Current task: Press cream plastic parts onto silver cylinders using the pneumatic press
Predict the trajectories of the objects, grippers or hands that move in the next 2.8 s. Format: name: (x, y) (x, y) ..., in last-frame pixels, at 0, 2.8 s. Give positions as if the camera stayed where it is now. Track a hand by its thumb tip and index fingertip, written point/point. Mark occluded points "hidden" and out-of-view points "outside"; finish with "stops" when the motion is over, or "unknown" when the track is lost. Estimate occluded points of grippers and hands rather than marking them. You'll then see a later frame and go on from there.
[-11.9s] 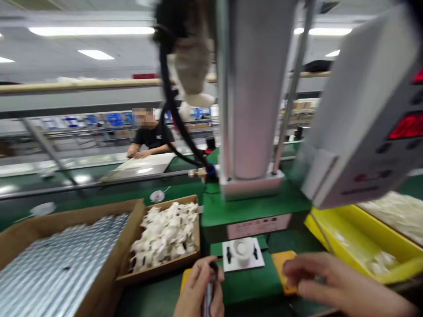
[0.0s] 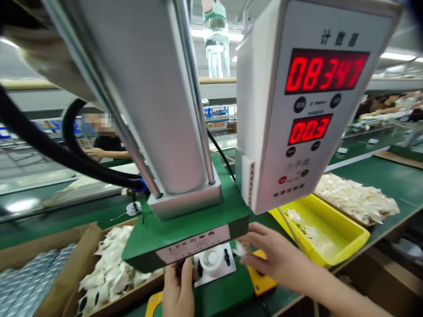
silver cylinder stack: (193, 273) (195, 262)
left hand: (190, 258)/(186, 255) (211, 251)/(204, 267)
right hand: (246, 253)/(239, 240) (306, 225)/(298, 220)

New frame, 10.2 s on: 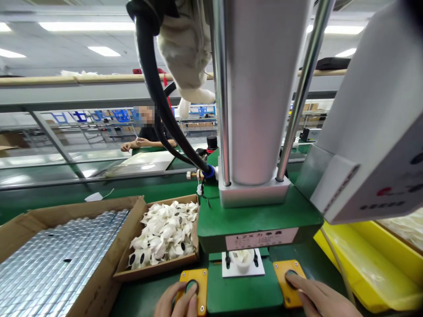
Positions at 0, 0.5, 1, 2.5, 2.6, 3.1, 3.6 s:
small cardboard box of cream plastic parts: (163, 237) (163, 237) (163, 237) (163, 237) (163, 237) (168, 242) (170, 245)
cream plastic part: (243, 256) (243, 256) (258, 253) hidden hidden hidden hidden

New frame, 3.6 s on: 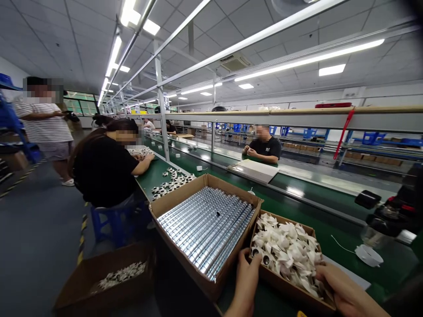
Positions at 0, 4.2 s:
small cardboard box of cream plastic parts: (288, 255) (98, 304)
left hand: (256, 252)/(251, 249) outside
right hand: (315, 282)/(315, 273) (121, 300)/(133, 282)

